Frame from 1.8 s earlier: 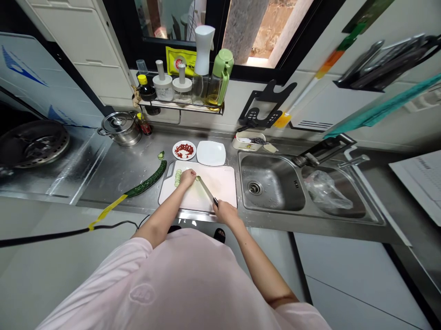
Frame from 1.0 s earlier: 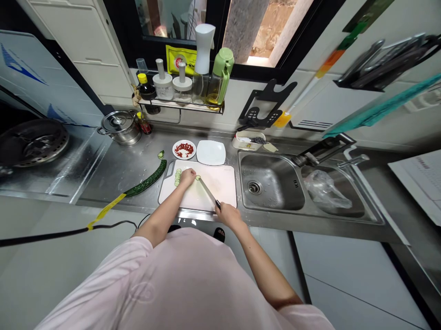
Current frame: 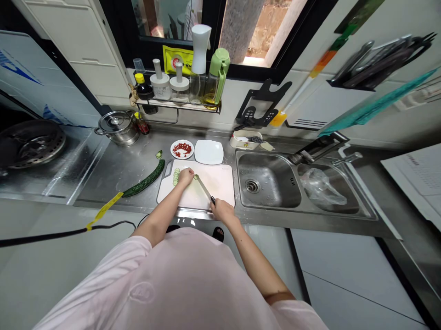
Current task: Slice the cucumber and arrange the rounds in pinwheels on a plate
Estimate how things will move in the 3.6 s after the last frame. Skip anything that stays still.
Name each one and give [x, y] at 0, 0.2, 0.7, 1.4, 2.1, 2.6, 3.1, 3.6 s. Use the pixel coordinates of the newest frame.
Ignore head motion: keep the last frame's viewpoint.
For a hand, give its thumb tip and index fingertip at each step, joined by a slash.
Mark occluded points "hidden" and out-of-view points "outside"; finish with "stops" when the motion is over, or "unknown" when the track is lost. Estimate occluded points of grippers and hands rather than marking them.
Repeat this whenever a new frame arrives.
kitchen knife with black handle: [206, 191] [206, 191] [208, 194] [212, 196] [211, 196] [220, 193] [227, 188] [227, 188]
thin cucumber slice: [196, 176] [196, 177] [196, 177] [197, 177] [177, 185] stops
left hand: [193, 175]/[194, 174] [193, 175]/[194, 174] [194, 179]/[195, 175] [195, 178]/[195, 176] [176, 185]/[175, 185] [173, 186]/[173, 186] [173, 186]/[173, 186] [173, 184]/[173, 183]
right hand: [212, 203]/[215, 205] [213, 204]/[215, 206] [215, 207]/[218, 210] [216, 209]/[219, 213] [216, 208]/[219, 213] [221, 203]/[223, 206] [228, 196]/[230, 201] [229, 198]/[234, 200]

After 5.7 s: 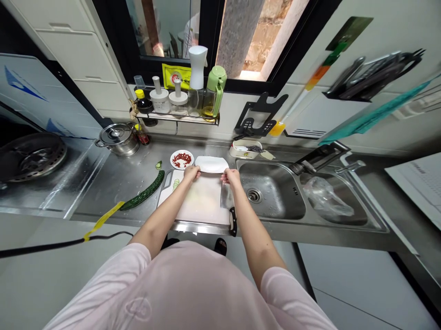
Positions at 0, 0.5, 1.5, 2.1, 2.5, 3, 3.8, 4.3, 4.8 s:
white square plate: [212, 165] [205, 180] [199, 193] stops
thin cucumber slice: [175, 197] [175, 197] [175, 197] [175, 197] [175, 197] [175, 197] [179, 193] [192, 189] [197, 188]
left hand: [200, 169]/[199, 170] [191, 186]/[190, 187] [184, 207]/[182, 207] [183, 208]/[183, 208] [178, 203]/[176, 205] [173, 200]/[170, 199] [179, 193]/[175, 194] [191, 189]/[188, 186] [194, 188]/[192, 191]
right hand: [224, 171]/[225, 171] [220, 188]/[224, 188] [213, 208]/[216, 206] [212, 211]/[215, 207] [215, 208]/[218, 205] [218, 207]/[219, 204] [217, 205]/[218, 203] [201, 190]/[201, 186] [202, 187]/[200, 188]

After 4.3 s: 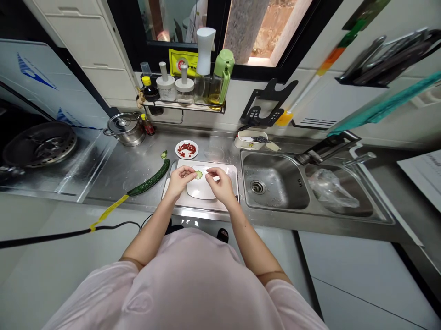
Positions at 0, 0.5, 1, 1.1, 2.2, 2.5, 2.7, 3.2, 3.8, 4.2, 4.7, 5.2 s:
left hand: [198, 174]/[194, 172] [200, 173]/[198, 177] [202, 170]/[202, 173] [202, 170]/[202, 172] [205, 173]/[202, 170] stops

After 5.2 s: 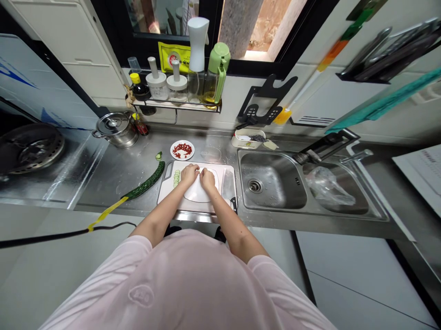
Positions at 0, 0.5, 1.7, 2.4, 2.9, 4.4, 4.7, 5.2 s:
thin cucumber slice: hidden hidden [176, 181] [176, 181] hidden [175, 183] [183, 177] [193, 182]
left hand: [198, 172]/[199, 170] [199, 172]/[199, 169] [199, 172]/[199, 169] [196, 173]/[198, 170] [190, 183]/[190, 181] [176, 185]/[173, 185] [182, 180]/[180, 177] [193, 182]/[190, 178]
right hand: [202, 174]/[202, 174] [203, 175]/[202, 174] [203, 174]/[202, 174] [204, 176]/[203, 174] [204, 185]/[203, 184] [212, 191]/[210, 191] [208, 186]/[206, 184] [195, 180]/[194, 180]

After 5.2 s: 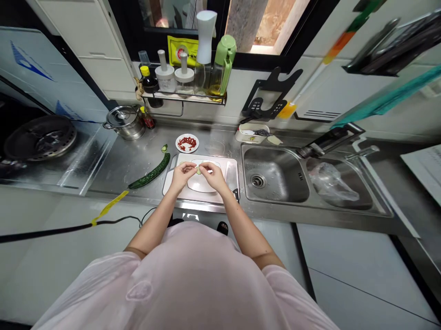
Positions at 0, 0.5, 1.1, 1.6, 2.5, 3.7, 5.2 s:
left hand: [198, 169]/[196, 166] [196, 164]/[204, 178] [200, 164]/[202, 168] [202, 166]/[199, 164] [203, 165]/[198, 162] [204, 163]/[200, 162] [200, 165]/[199, 165]
right hand: [201, 167]/[200, 167] [205, 163]/[205, 166] [204, 165]/[204, 167] [204, 165]/[204, 167] [204, 166]/[204, 167] [208, 165]/[207, 166] [209, 163]/[206, 164]

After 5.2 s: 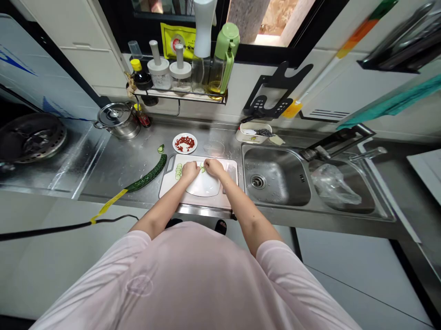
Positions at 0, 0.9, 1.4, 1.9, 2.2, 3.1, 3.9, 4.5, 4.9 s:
left hand: [198, 167]/[197, 167] [201, 167]/[197, 167] [201, 167]/[197, 167] [201, 167]/[197, 167] [200, 167]/[197, 167] [186, 175]/[187, 175] [178, 179]/[174, 178] [178, 179]/[176, 178] [179, 176]/[177, 175]
right hand: [207, 165]/[204, 166] [206, 166]/[209, 165] [207, 166]/[210, 165] [207, 166]/[210, 165] [208, 165]/[210, 165] [211, 175]/[210, 175] [212, 180]/[210, 180] stops

